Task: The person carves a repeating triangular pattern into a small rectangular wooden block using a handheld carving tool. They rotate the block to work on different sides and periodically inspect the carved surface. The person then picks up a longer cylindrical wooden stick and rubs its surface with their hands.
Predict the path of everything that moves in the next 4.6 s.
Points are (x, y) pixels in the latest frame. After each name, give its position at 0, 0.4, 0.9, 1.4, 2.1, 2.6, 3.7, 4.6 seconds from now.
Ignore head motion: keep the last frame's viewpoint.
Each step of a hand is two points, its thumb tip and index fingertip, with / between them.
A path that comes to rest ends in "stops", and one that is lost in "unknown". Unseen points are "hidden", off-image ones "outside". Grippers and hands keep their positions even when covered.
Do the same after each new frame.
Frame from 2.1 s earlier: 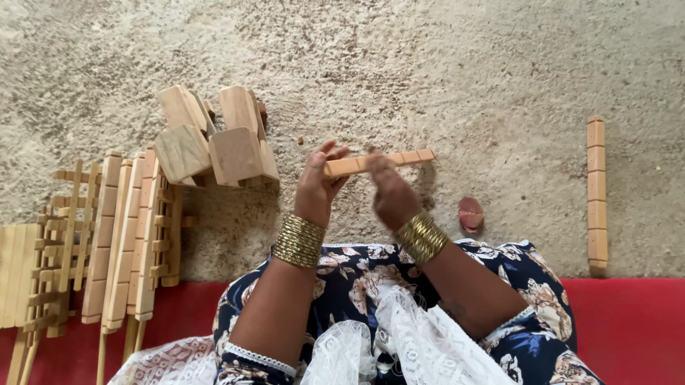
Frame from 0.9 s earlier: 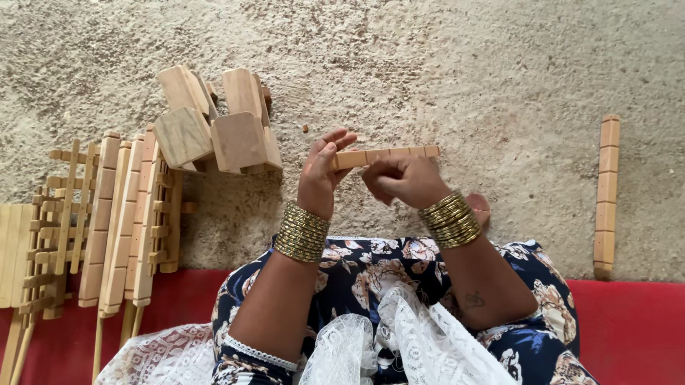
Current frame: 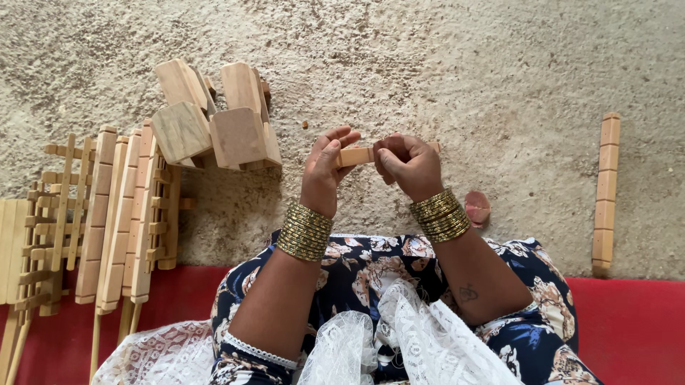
reddish-brown sandpaper piece: (381, 154) (377, 156) (380, 151) (394, 147) (379, 156) (420, 143) (395, 150) (434, 145)
left hand: (334, 141)/(346, 127) (334, 143)/(347, 129) (339, 145)/(351, 131) (341, 144)/(353, 130) (342, 144)/(354, 131) (338, 143)/(350, 131) (348, 144)/(361, 129) (329, 135)/(346, 140)
right hand: (383, 152)/(383, 143) (380, 153)/(380, 149) (379, 148)/(378, 144) (394, 147)/(392, 147) (384, 156)/(380, 158) (418, 138)/(417, 136) (391, 144)/(387, 144) (430, 137)/(429, 134)

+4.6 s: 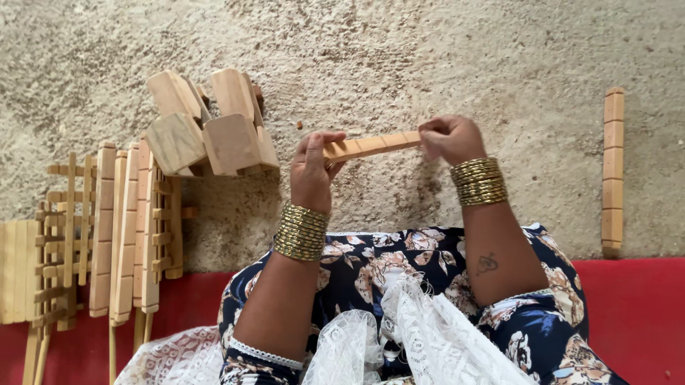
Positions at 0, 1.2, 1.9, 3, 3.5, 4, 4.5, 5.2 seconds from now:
reddish-brown sandpaper piece: (427, 137) (431, 139) (446, 135) (414, 145) (421, 131) (414, 136) stops
left hand: (317, 136)/(335, 140) (322, 142)/(338, 139) (330, 147)/(332, 136) (329, 159)/(337, 138) stops
right hand: (422, 130)/(422, 126) (426, 135)/(425, 134) (450, 132)/(450, 128) (415, 145)/(414, 149) (412, 131)/(418, 134) (411, 135)/(419, 137) (410, 133)/(429, 139) (410, 141)/(414, 144)

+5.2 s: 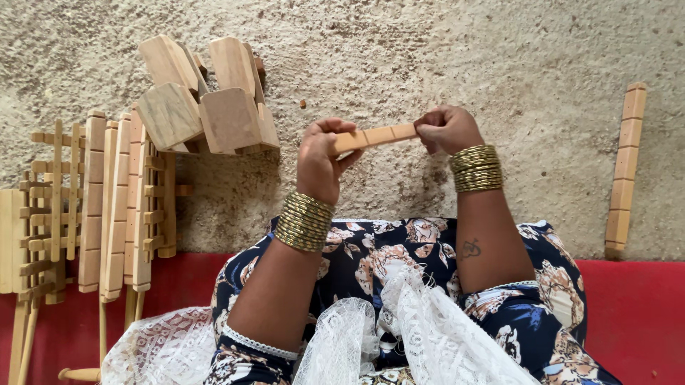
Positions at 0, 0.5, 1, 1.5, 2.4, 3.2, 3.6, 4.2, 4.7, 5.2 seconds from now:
reddish-brown sandpaper piece: (425, 125) (427, 128) (426, 132) (409, 128) (389, 138) (383, 143) (395, 167) (390, 151) (382, 156) (380, 179)
left hand: (334, 139)/(338, 122) (332, 136)/(338, 120) (332, 138)/(338, 120) (335, 138)/(342, 119) (352, 144)/(359, 122) (321, 123)/(350, 126) (343, 135)/(357, 128) (345, 144)/(361, 132) (336, 144)/(356, 130) (351, 145)/(371, 136)
right hand: (421, 128)/(426, 132) (427, 123)/(434, 126) (422, 132)/(427, 138) (407, 123)/(418, 132) (384, 128)/(402, 136) (381, 135)/(384, 137) (392, 152)/(405, 167) (387, 145)/(396, 153) (383, 153)/(393, 163) (379, 162)/(397, 175)

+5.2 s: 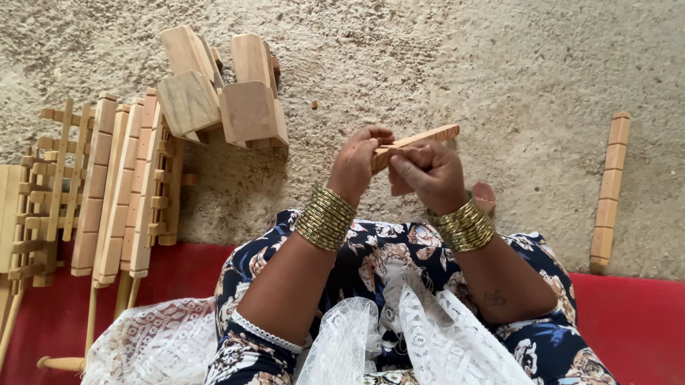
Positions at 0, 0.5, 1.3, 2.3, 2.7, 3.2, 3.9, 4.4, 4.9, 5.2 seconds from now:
grooved wooden stick: (415, 143) (414, 142) (411, 135) (408, 136) (408, 136) (417, 131) (400, 135) (402, 137) (403, 134) (392, 127)
reddish-brown sandpaper piece: (398, 174) (381, 188) (426, 140) (440, 150) (459, 133) (463, 134) (457, 132) hidden hidden hidden
left hand: (372, 141)/(390, 135) (358, 138)/(380, 140) (370, 136)/(377, 126) (364, 140)/(370, 127) (365, 144)/(375, 129) (362, 130)/(363, 123) (351, 119)/(351, 118) (349, 123)/(349, 121) (346, 115)/(347, 114) (345, 123)/(340, 113)
right hand: (399, 158)/(415, 171) (380, 188)/(385, 195) (427, 131)/(427, 134) (436, 147)/(440, 150) (459, 127)/(465, 136) (462, 131)/(463, 130) (456, 130)/(451, 136) (402, 139)/(393, 123) (380, 154)/(367, 131) (434, 143)/(423, 123)

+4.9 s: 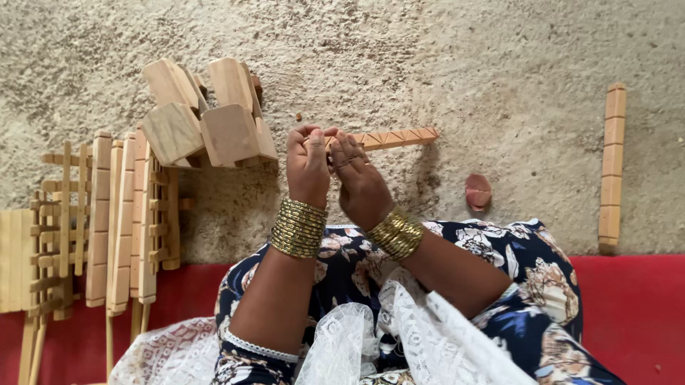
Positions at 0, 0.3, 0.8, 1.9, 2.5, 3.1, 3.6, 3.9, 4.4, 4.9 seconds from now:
grooved wooden stick: (374, 141) (367, 133) (365, 134) (376, 138) (375, 133) (376, 132) (376, 132) (381, 138) (391, 141) (388, 143)
left hand: (313, 130)/(316, 128) (314, 138)/(309, 128) (311, 133)/(309, 128) (346, 143)/(334, 150) (332, 132)/(328, 144) (336, 133)/(330, 145) (331, 131)/(331, 142) (342, 138)/(333, 138) (349, 146)/(345, 128) (315, 133)/(335, 123)
right hand: (356, 163)/(338, 142) (414, 142)/(402, 124) (369, 152)/(354, 126) (393, 128)/(378, 117) (423, 136)/(415, 109) (433, 126)/(419, 104) (348, 153)/(335, 131) (413, 143)/(397, 121) (367, 159)/(352, 146) (407, 138)/(395, 123)

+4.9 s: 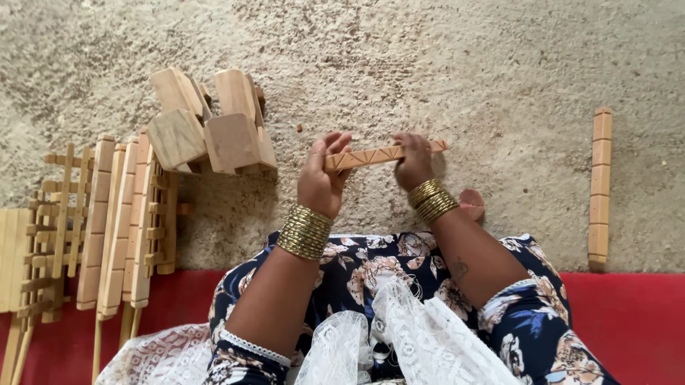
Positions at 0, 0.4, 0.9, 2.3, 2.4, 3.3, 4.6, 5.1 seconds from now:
left hand: (316, 142)/(335, 134) (320, 149)/(342, 130) (306, 150)/(336, 142) (318, 149)/(349, 144) (318, 151)/(350, 147) (315, 151)/(343, 156) (335, 143)/(346, 147) (326, 140)/(332, 137)
right hand: (404, 151)/(393, 137) (345, 185)/(342, 170) (374, 156)/(364, 149) (368, 171)/(376, 181) (362, 176)/(376, 187) (370, 157)/(364, 150) (363, 154)/(355, 145) (423, 126)/(429, 126)

